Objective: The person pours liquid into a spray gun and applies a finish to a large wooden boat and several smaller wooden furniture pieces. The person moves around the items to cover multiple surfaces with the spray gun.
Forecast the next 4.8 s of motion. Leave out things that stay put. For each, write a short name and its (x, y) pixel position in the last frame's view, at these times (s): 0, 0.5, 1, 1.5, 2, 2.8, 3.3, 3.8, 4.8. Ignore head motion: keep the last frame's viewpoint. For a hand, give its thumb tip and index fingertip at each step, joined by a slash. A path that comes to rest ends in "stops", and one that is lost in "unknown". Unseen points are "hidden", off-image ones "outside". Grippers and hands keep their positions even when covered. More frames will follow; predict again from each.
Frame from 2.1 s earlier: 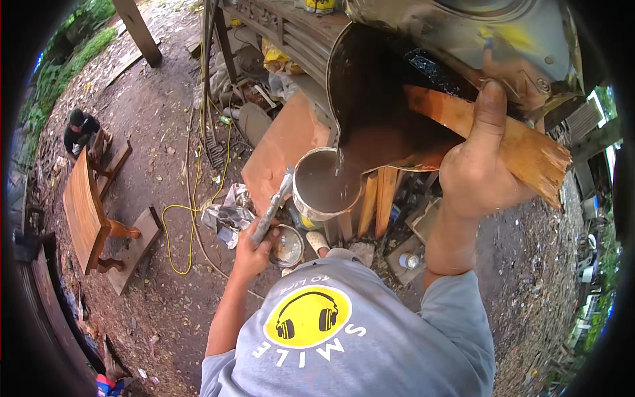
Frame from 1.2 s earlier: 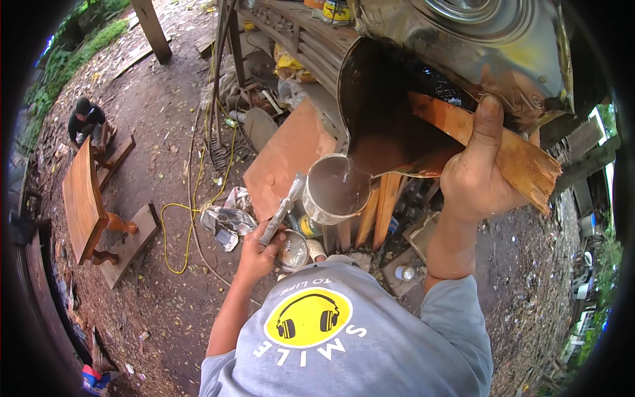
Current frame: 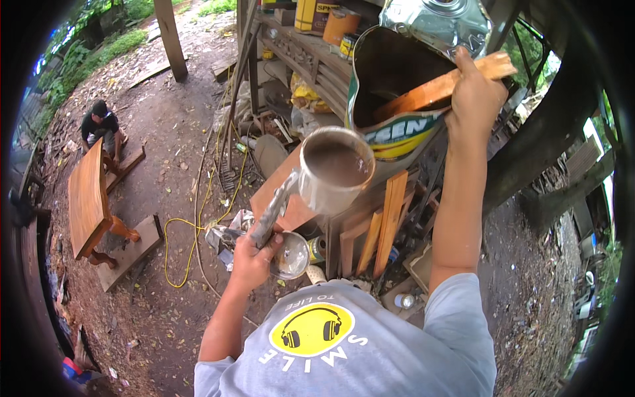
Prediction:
green and yellow paint can with wooden stir stick: (409, 89) (381, 54) (392, 52) stops
metal spray gun with paint cup: (314, 183) (290, 128) (284, 128) (283, 128) (230, 167) (150, 322) (146, 395) outside hidden
round metal cup lid: (289, 255) (282, 221) (281, 211) (291, 200) (264, 230) (118, 313) (116, 394) hidden hidden
left hand: (280, 239)/(278, 232) (269, 201)/(269, 196) (269, 195)/(269, 191) (271, 197)/(267, 186) (242, 227)/(238, 224) (195, 335)/(194, 337) (185, 393)/(190, 393) outside unknown
right hand: (460, 50)/(460, 58) (432, 19)/(434, 23) (433, 13)/(439, 27) (316, 158)/(299, 173) (270, 203)/(256, 217) (136, 322)/(112, 316) (128, 391)/outside unknown

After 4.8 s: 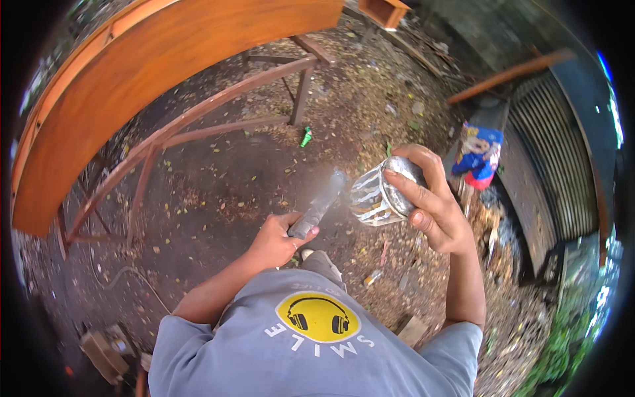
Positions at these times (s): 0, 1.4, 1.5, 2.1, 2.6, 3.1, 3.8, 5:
metal spray gun with paint cup: (355, 197) outside outside (120, 396) (81, 338) (53, 291) (65, 271) hidden
round metal cup lid: (405, 186) outside outside hidden (58, 337) (51, 286) (65, 269) hidden
long beige air hose: (129, 272) (129, 272) (129, 272) (129, 272) (129, 272) (129, 272) (127, 236) (63, 253)
left hand: (317, 231)/(310, 225) outside/(215, 396) outside outside (85, 346)/(90, 350) (58, 303)/(60, 305) (65, 272)/(65, 272) unknown
right hand: (413, 219)/(387, 175) outside outside unknown

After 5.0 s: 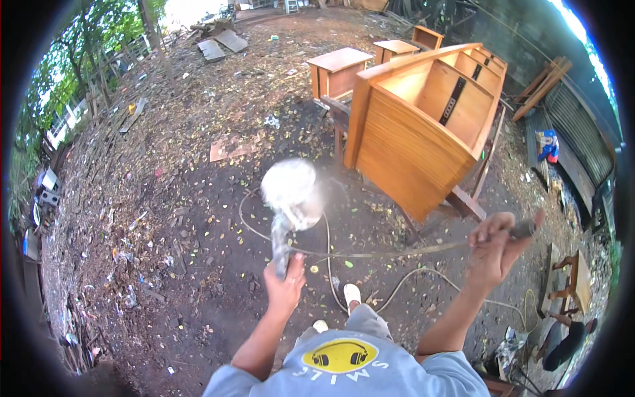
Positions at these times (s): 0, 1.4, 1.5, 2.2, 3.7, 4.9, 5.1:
metal spray gun with paint cup: (290, 208) (556, 215) (559, 217) (572, 258) (523, 313) (509, 285) (494, 293)
round metal cup lid: (289, 182) (578, 174) (583, 176) (595, 225) (538, 302) (529, 262) (511, 274)
long beige air hose: (417, 252) (465, 335) (467, 336) (504, 301) (484, 291) (393, 324) (397, 326)
left hand: (301, 256)/(297, 263) (538, 265)/(528, 270) (540, 267)/(531, 272) (550, 300)/(544, 299) (510, 342)/(513, 339) (354, 331)/(341, 328) (371, 325)/(359, 324)
right hand: (521, 239)/(538, 212) (497, 316)/(490, 304) (499, 316)/(491, 305) (529, 325)/(510, 324) (499, 336)/(493, 342) (501, 299)/(495, 309) (480, 311)/(475, 318)

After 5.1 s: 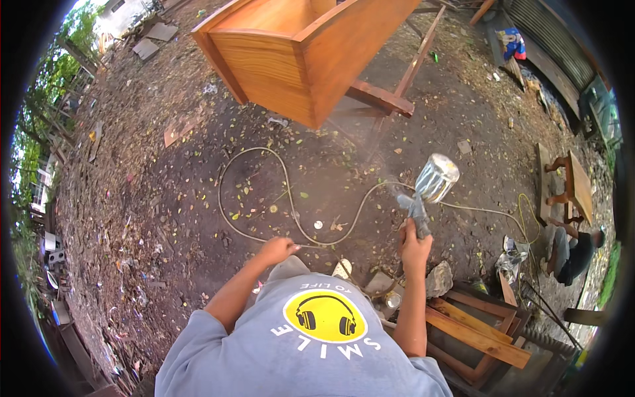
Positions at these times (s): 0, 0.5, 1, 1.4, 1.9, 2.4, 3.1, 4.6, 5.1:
metal spray gun with paint cup: (425, 194) (389, 239) (313, 265) (242, 197) (238, 173) (246, 216) (230, 186) (204, 164) (194, 132)
round metal cup lid: (444, 167) (422, 229) (344, 268) (259, 184) (255, 157) (261, 219) (245, 177) (204, 147) (191, 99)
long beige air hose: (313, 245) (293, 233) (255, 231) (212, 223) (210, 215) (219, 208) (223, 198) (222, 193) (222, 181)
left hand: (299, 248)/(290, 249) (309, 230)/(311, 223) (199, 197)/(195, 197) (192, 196)/(186, 199) (197, 179)/(191, 182) (209, 169)/(203, 174) (210, 168)/(203, 174) (215, 172)/(209, 176) (210, 176)/(204, 182)
right hand: (410, 219)/(405, 227) (354, 260)/(356, 254) (283, 265)/(283, 264) (223, 217)/(225, 216) (219, 191)/(223, 190) (227, 216)/(227, 219) (209, 195)/(212, 198) (186, 179)/(192, 184) (179, 157)/(183, 163)

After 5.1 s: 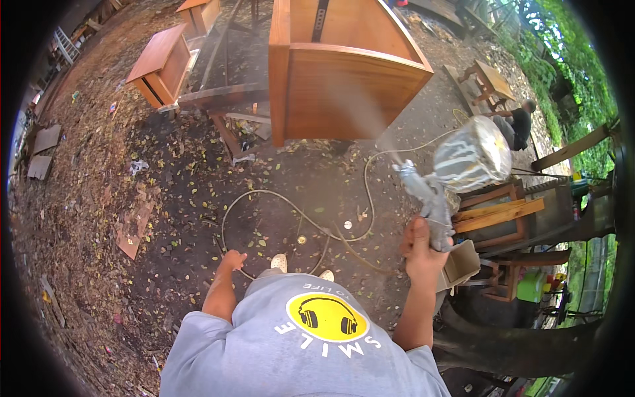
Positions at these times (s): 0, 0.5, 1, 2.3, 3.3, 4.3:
metal spray gun with paint cup: (449, 179) (482, 189) (422, 113) (489, 264) (451, 371) (266, 141)
round metal cup lid: (492, 147) (528, 164) (464, 35) (521, 258) hidden (269, 33)
long beige air hose: (332, 236) (339, 240) (323, 237) (357, 295) (179, 348) (48, 186)
left hand: (246, 253)/(241, 264) (253, 243)/(248, 253) (245, 255)/(240, 264) (337, 275)/(341, 255) (131, 315)/(136, 318) (68, 101)/(75, 113)
right hand: (417, 218)/(414, 223) (456, 217)/(447, 228) (402, 173)/(397, 178) (473, 270)/(462, 265) (413, 373)/(395, 342) (238, 174)/(266, 172)

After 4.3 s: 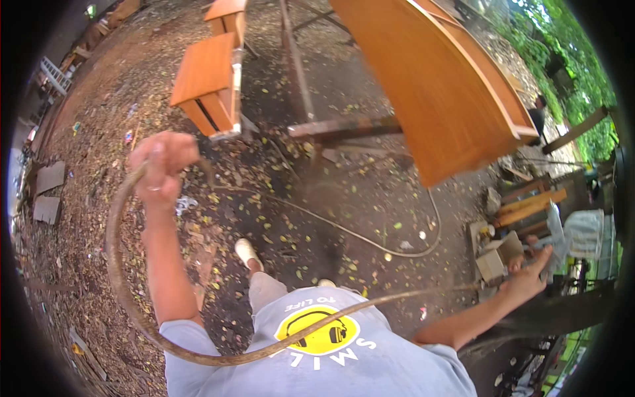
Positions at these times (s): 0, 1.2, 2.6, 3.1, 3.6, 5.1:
metal spray gun with paint cup: (568, 236) (613, 180) outside outside outside outside
round metal cup lid: (600, 234) hidden hidden hidden hidden outside
long beige air hose: (213, 359) (169, 65) (240, 22) (237, 12) (163, 65) (210, 49)
left hand: (154, 140)/(169, 166) outside/(239, 14) (204, 49)/(201, 64) (203, 51)/(198, 65) (186, 64)/(178, 80) (188, 71)/(182, 85)
right hand: (548, 248)/(542, 242) (604, 180)/(597, 209) outside outside outside outside

